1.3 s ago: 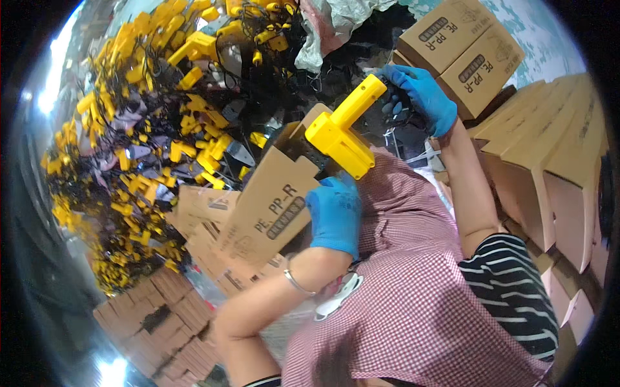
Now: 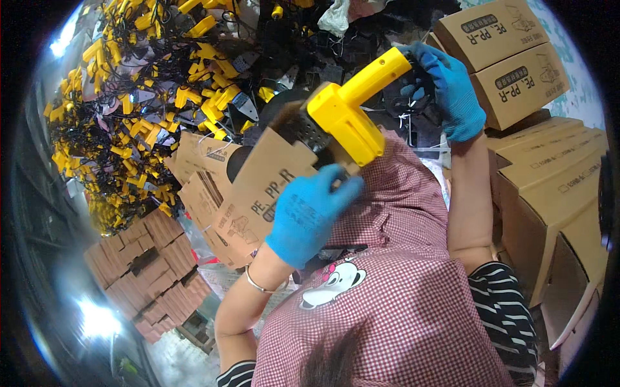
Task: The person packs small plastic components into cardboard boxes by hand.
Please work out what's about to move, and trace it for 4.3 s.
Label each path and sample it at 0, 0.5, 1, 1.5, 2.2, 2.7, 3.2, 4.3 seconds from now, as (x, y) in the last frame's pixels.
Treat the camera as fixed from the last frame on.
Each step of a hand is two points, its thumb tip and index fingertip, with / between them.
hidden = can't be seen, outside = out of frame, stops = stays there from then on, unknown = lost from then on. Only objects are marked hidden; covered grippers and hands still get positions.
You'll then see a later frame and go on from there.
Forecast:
yellow welding tool with black cord: (351, 108) (323, 120) hidden hidden hidden hidden hidden hidden
brown PE PP-R cardboard box: (271, 189) (293, 177) (308, 177) (270, 181) (204, 204) (202, 204) (229, 170) (221, 175)
left hand: (330, 202)/(355, 181) (313, 212)/(281, 149) (282, 193)/(273, 147) (254, 196)/(215, 165) (212, 221)/(178, 217) (198, 187)/(196, 173) (192, 210)/(184, 203) (178, 239)/(164, 237)
right hand: (416, 49)/(401, 47) (356, 74)/(344, 83) (405, 98)/(414, 101) (396, 97)/(345, 88) (251, 184)/(208, 181) (192, 172)/(148, 178) (232, 160)/(228, 157) (245, 149)/(212, 124)

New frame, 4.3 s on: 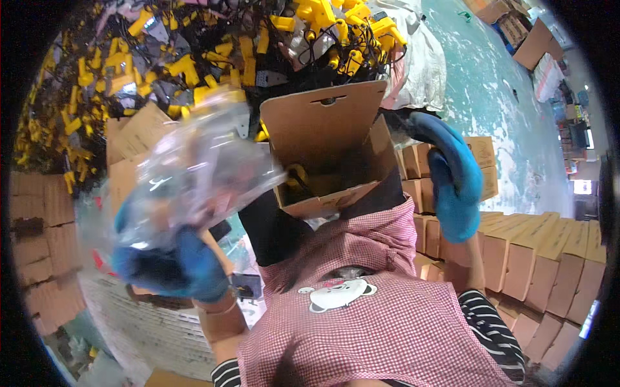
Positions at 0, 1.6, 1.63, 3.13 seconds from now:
brown PE PP-R cardboard box: (329, 160) (321, 181) (321, 182) (355, 205)
left hand: (183, 212)/(157, 198) (285, 200)/(289, 192) (285, 191)/(290, 181) (350, 233)/(347, 186)
right hand: (425, 156)/(417, 124) (349, 226)/(348, 219) (344, 236)/(345, 233) (415, 193)/(361, 212)

